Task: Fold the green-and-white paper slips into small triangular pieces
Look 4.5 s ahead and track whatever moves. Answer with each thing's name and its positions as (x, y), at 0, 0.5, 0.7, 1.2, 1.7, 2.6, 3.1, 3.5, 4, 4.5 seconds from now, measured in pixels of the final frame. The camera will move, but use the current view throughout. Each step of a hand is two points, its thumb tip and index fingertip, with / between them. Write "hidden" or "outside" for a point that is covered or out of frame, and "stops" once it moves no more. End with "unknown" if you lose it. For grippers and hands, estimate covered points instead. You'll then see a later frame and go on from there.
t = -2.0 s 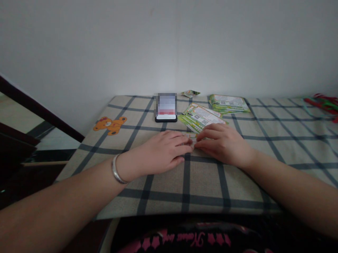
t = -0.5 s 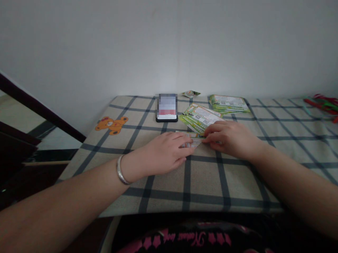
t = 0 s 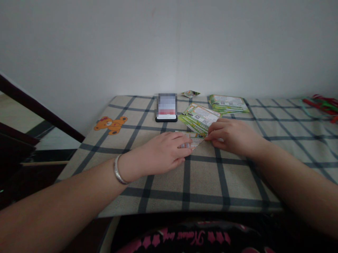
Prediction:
left hand: (184, 158)/(190, 152) (179, 157)/(190, 153) (181, 155)/(189, 154) (183, 152)/(190, 149) (186, 152)/(185, 147) (178, 144)/(180, 146) (176, 142)/(178, 144) (179, 149)/(180, 146) (184, 144)/(182, 143) (183, 142)/(189, 136)
right hand: (213, 140)/(207, 142) (212, 139)/(211, 142) (209, 140)/(209, 140) (203, 138)/(200, 137) (197, 147)/(198, 146) (200, 143)/(193, 136) (201, 146)/(191, 143) (201, 146)/(194, 145) (204, 142)/(197, 142) (203, 137)/(200, 136)

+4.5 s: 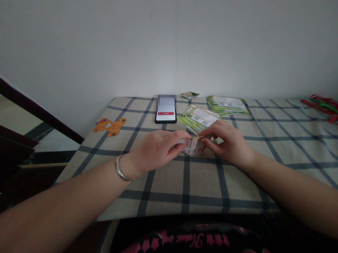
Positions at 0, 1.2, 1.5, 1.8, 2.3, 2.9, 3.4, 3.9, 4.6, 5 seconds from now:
left hand: (182, 144)/(188, 138) (182, 150)/(189, 148) (181, 152)/(188, 149) (180, 151)/(189, 149) (180, 152)/(188, 149) (181, 154)/(192, 153) (182, 155)/(191, 156) (181, 156)/(191, 153) stops
right hand: (202, 139)/(199, 138) (199, 141)/(194, 133) (203, 153)/(195, 141) (206, 152)/(196, 143) (204, 151)/(197, 142) (202, 147)/(197, 148) (198, 142)/(199, 144) (194, 141)/(193, 143) (196, 144)/(198, 141) (199, 145)/(196, 144)

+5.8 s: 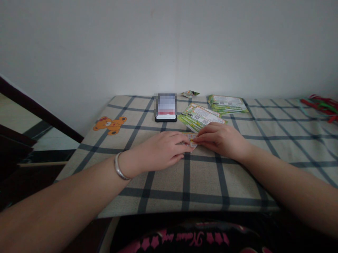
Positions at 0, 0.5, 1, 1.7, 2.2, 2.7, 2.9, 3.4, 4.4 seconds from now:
right hand: (199, 143)/(194, 142) (198, 141)/(192, 140) (198, 139)/(197, 138) (198, 141)/(197, 141) (198, 147)/(195, 147) (197, 149)/(194, 149) (198, 149)/(192, 148) (198, 148)/(194, 148) (205, 141)/(205, 142)

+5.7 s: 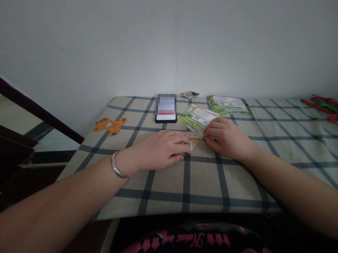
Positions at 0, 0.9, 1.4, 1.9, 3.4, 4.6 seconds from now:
folded green-and-white paper slip: (192, 139) (191, 140) (191, 140) (189, 139) (192, 150) (190, 144)
left hand: (183, 157)/(190, 154) (184, 153)/(191, 150) (184, 154)/(190, 149) (185, 150)/(187, 146) (179, 148)/(187, 148) (185, 149)/(189, 143)
right hand: (207, 138)/(205, 140) (200, 141)/(195, 141) (199, 142)/(198, 142) (196, 143)/(197, 144) (199, 150)/(191, 141) (196, 153)/(196, 150)

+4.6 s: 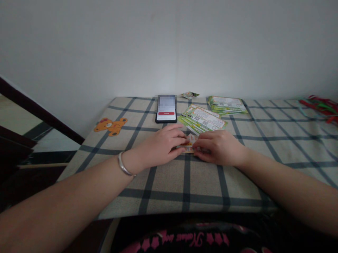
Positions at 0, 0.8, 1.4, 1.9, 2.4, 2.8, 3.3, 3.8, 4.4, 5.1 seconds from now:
left hand: (185, 149)/(189, 143) (183, 153)/(182, 147) (185, 147)/(181, 147) (184, 150)/(180, 148) (183, 149)/(176, 148) (184, 149)/(176, 149) (186, 143)/(177, 146) (185, 143)/(176, 144) (184, 144)/(179, 141) (183, 149)/(192, 148)
right hand: (196, 153)/(197, 150) (196, 151)/(195, 146) (195, 151)/(196, 147) (194, 148)/(193, 147) (194, 149)/(194, 150) (196, 149)/(196, 152) (195, 144)/(191, 145) (195, 144)/(193, 144) (195, 143)/(195, 143) (199, 144)/(195, 146)

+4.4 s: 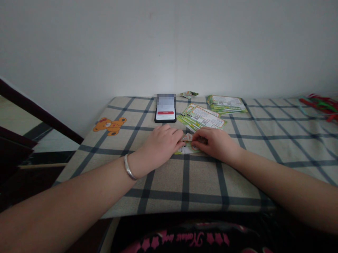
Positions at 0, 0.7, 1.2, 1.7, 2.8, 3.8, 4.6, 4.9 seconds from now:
left hand: (183, 143)/(178, 141) (182, 148)/(191, 147) (182, 148)/(191, 146) (182, 148)/(191, 146) (172, 146)/(177, 151) (178, 147)/(182, 143) (180, 153)/(185, 137) (181, 152)/(187, 134)
right hand: (194, 143)/(194, 142) (197, 144)/(194, 145) (200, 145)/(197, 146) (201, 147)/(196, 149) (214, 146)/(207, 150) (201, 146)/(198, 140) (199, 147)/(192, 144) (199, 146)/(194, 140)

